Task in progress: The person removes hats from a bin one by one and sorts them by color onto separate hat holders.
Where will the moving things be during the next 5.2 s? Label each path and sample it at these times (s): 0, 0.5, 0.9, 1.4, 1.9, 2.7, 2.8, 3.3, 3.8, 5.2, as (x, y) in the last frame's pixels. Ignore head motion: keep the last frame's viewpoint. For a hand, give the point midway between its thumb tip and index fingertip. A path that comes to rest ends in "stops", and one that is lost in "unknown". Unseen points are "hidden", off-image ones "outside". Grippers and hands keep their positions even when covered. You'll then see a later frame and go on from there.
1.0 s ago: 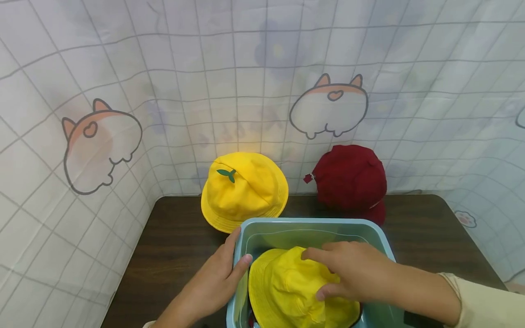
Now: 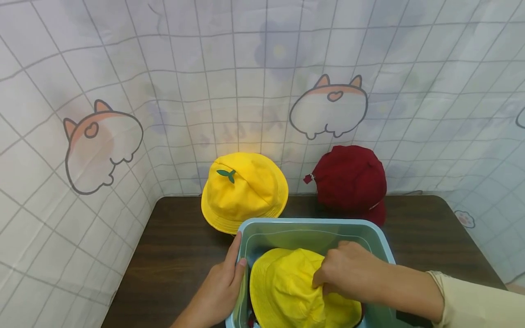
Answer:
plain yellow bucket hat: (302, 289) (305, 289) (307, 287) (310, 281) (311, 265) (281, 184) (274, 173) (254, 146) (239, 148) (239, 183)
right hand: (312, 288) (315, 281) (318, 272) (324, 254) (326, 227) (300, 142) (294, 133) (268, 108) (248, 112) (238, 156)

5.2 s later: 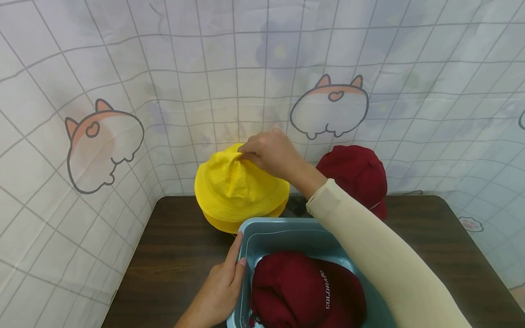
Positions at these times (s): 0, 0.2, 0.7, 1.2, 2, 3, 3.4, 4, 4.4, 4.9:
left hand: (246, 240) (246, 240) (245, 238) (205, 195) (201, 190) (205, 197) (208, 199) (205, 183) (211, 166) (211, 171)
right hand: (239, 156) (241, 160) (247, 140) (283, 122) (286, 182) (283, 197) (282, 199) (288, 199) (283, 210) (281, 209)

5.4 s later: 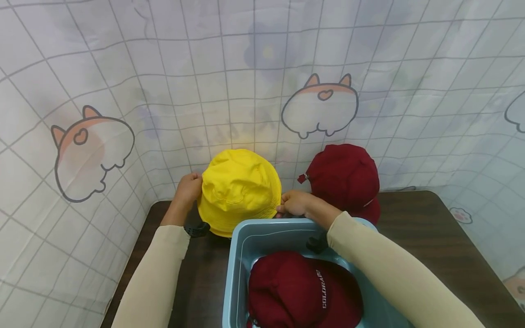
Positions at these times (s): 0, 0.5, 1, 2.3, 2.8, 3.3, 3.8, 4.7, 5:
dark red cap with white lettering: (303, 292) (303, 292) (303, 292) (294, 305) (293, 305) (291, 303) (292, 297) (295, 272) (300, 252)
left hand: (202, 182) (195, 168) (205, 191) (244, 242) stops
right hand: (276, 209) (282, 197) (286, 195) (269, 278) (274, 285) (276, 278) (283, 269) (310, 240) (327, 222)

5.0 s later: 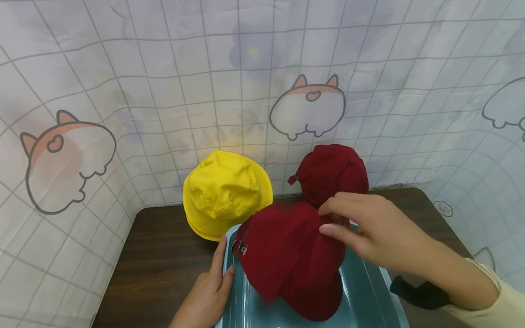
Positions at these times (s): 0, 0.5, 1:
dark red cap with white lettering: (292, 255) (322, 202) hidden
right hand: (318, 225) (354, 176) unknown

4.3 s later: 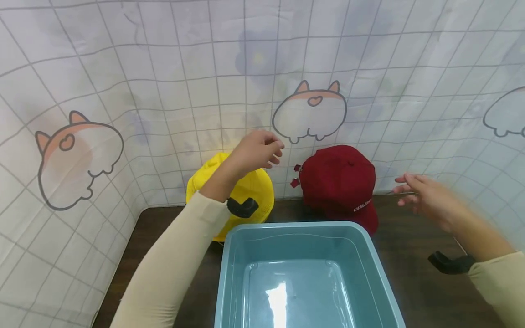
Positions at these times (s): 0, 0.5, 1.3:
left hand: (283, 150) (303, 162) unknown
right hand: (389, 179) (373, 211) unknown

